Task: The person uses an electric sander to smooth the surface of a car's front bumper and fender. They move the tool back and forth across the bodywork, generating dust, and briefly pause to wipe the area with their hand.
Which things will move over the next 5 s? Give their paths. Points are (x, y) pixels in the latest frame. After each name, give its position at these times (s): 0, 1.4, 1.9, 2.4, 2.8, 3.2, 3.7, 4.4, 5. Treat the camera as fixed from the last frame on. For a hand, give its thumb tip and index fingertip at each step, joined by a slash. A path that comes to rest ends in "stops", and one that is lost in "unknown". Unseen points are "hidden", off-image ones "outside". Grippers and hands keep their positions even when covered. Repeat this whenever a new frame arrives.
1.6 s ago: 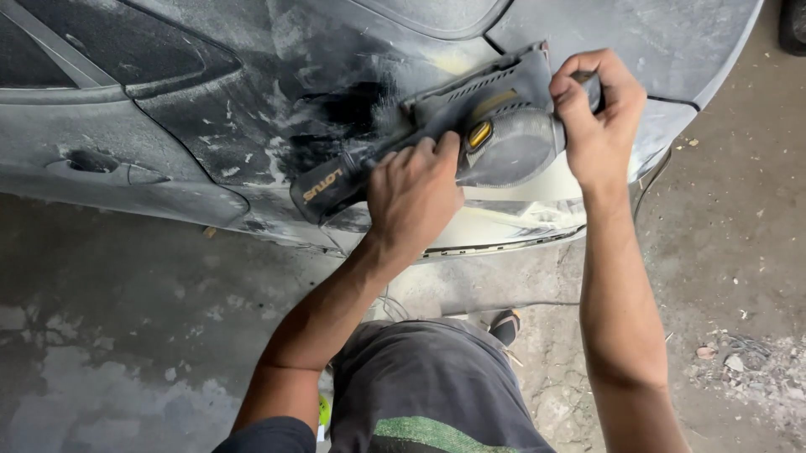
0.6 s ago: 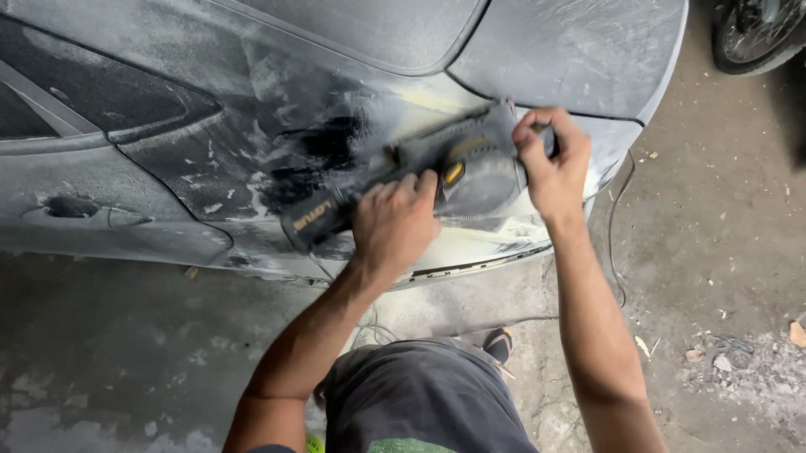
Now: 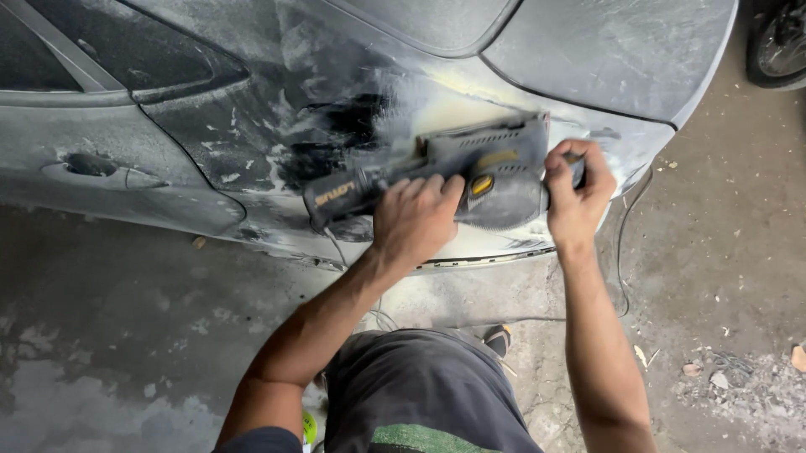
black and grey Lotus electric sander: (456, 176) (451, 126) (447, 192) (445, 124) (429, 196) (417, 155) (410, 166) (422, 171) (422, 168)
left hand: (443, 207)/(452, 183) (436, 150)/(443, 136) (435, 213)/(439, 203) (429, 145)/(439, 123) (421, 218)/(423, 207) (411, 191)/(413, 164) (405, 199)/(406, 171) (418, 205)/(419, 180) (417, 197)/(419, 176)
right hand: (554, 160)/(553, 157) (568, 95)/(561, 106) (540, 174)/(539, 175) (559, 90)/(555, 97) (514, 175)/(518, 175) (511, 117)/(513, 122) (500, 133)/(507, 130) (510, 138)/(513, 137) (514, 131)/(513, 135)

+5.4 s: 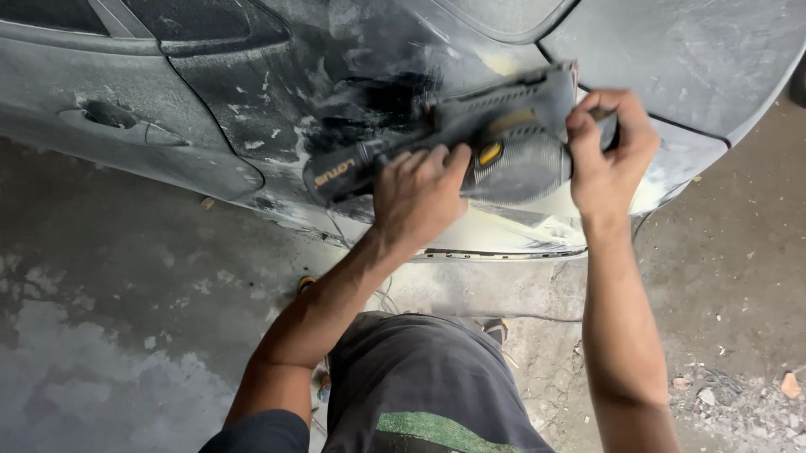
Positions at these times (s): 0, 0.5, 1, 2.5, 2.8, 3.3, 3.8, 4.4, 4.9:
black and grey Lotus electric sander: (463, 146) (454, 187) (446, 189) (437, 190) (472, 133) (500, 188) (515, 180) (505, 172) (481, 199)
left hand: (449, 177)/(459, 153) (443, 216)/(447, 199) (434, 220)/(439, 201) (422, 221)/(433, 191) (455, 156)/(463, 146) (485, 204)/(487, 202) (494, 205)/(503, 194) (487, 207)/(493, 186) (463, 234)/(468, 214)
right hand: (580, 119)/(580, 115) (550, 172)/(553, 168) (539, 173)/(542, 170) (521, 173)/(528, 173) (601, 119)/(595, 124) (610, 191)/(605, 190) (630, 173)/(625, 171) (616, 156)/(613, 153) (572, 183)/(575, 178)

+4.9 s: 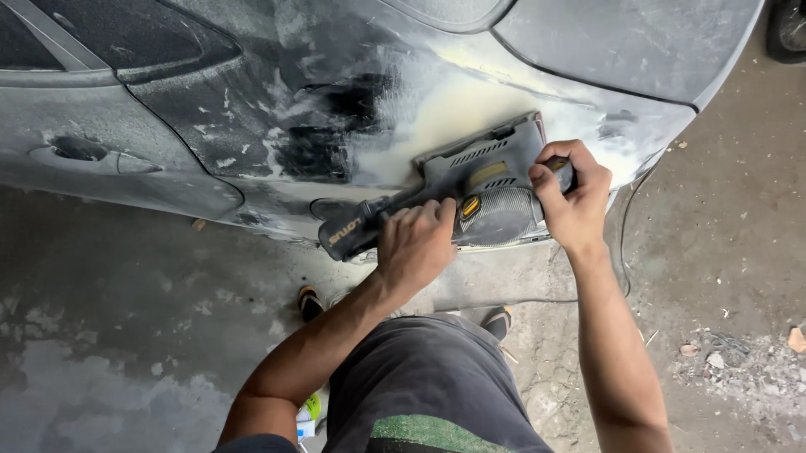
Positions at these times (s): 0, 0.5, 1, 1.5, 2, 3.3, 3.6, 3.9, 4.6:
black and grey Lotus electric sander: (453, 195) (450, 192) (462, 175) (503, 148) (507, 141) (464, 118) (457, 175) (459, 121) (468, 98)
left hand: (441, 232)/(444, 211) (443, 235)/(441, 208) (456, 216)/(453, 191) (493, 177)/(494, 166) (500, 174)/(500, 163) (447, 153)/(450, 135) (445, 202)/(450, 186) (441, 155)/(447, 134) (451, 130)/(456, 116)
right hand: (540, 170)/(543, 164) (533, 160)/(535, 151) (556, 132)/(556, 127) (614, 93)/(609, 97) (622, 93)/(616, 95) (580, 64)/(575, 72) (556, 145)/(557, 141) (577, 80)/(569, 83) (590, 41)/(583, 51)

